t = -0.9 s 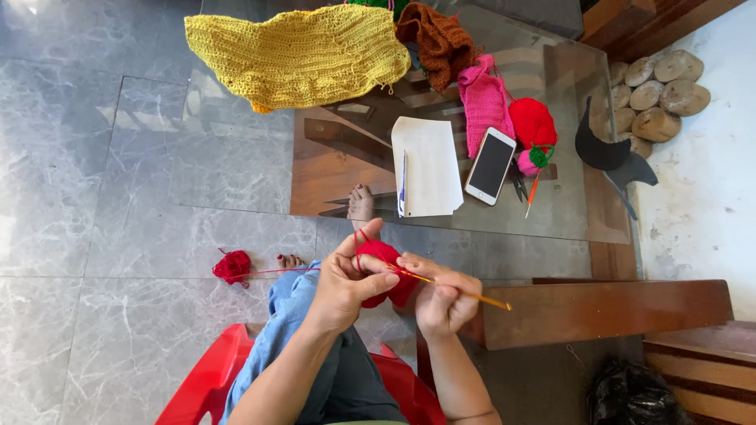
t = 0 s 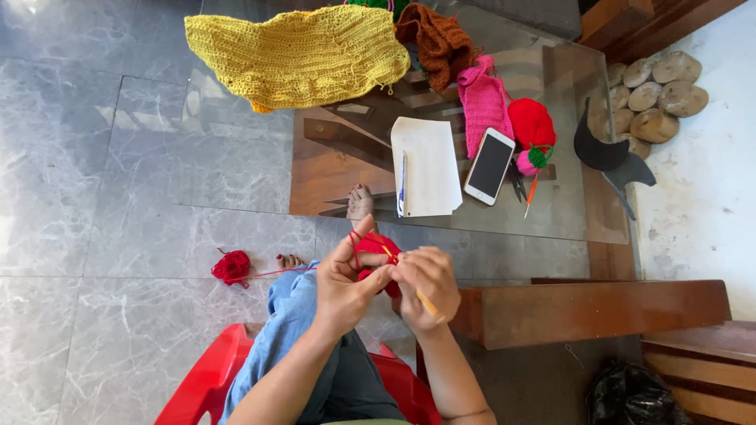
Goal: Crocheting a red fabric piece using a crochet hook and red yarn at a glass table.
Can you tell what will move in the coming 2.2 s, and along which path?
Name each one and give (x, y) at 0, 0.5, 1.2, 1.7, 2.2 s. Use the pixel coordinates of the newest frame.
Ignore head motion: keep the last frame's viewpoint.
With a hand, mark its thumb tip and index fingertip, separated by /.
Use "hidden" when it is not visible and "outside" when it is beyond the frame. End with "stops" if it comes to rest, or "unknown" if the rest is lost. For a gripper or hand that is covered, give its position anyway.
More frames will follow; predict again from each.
orange-gold crochet hook: (411, 283) (448, 276) (423, 278) (420, 274) (448, 281)
left hand: (396, 271)/(369, 217) (391, 269)/(365, 214) (398, 275)/(374, 220) (387, 273)/(363, 218) (379, 276)/(370, 226)
right hand: (389, 271)/(397, 270) (446, 276)/(437, 273) (422, 278)/(420, 277) (417, 275)/(414, 269) (450, 283)/(443, 278)

